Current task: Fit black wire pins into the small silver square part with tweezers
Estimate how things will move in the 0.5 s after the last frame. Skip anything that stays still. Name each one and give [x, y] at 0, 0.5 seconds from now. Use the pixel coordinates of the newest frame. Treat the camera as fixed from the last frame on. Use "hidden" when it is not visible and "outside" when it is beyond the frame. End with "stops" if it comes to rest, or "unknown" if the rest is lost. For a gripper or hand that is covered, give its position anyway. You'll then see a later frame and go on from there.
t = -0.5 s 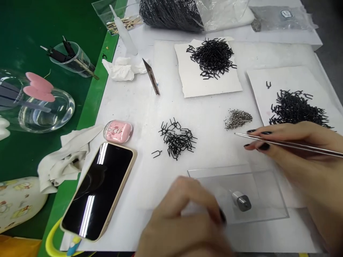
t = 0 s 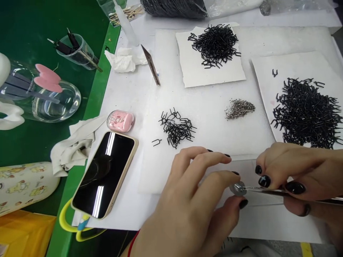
metal tweezers: [295, 161] [296, 198]

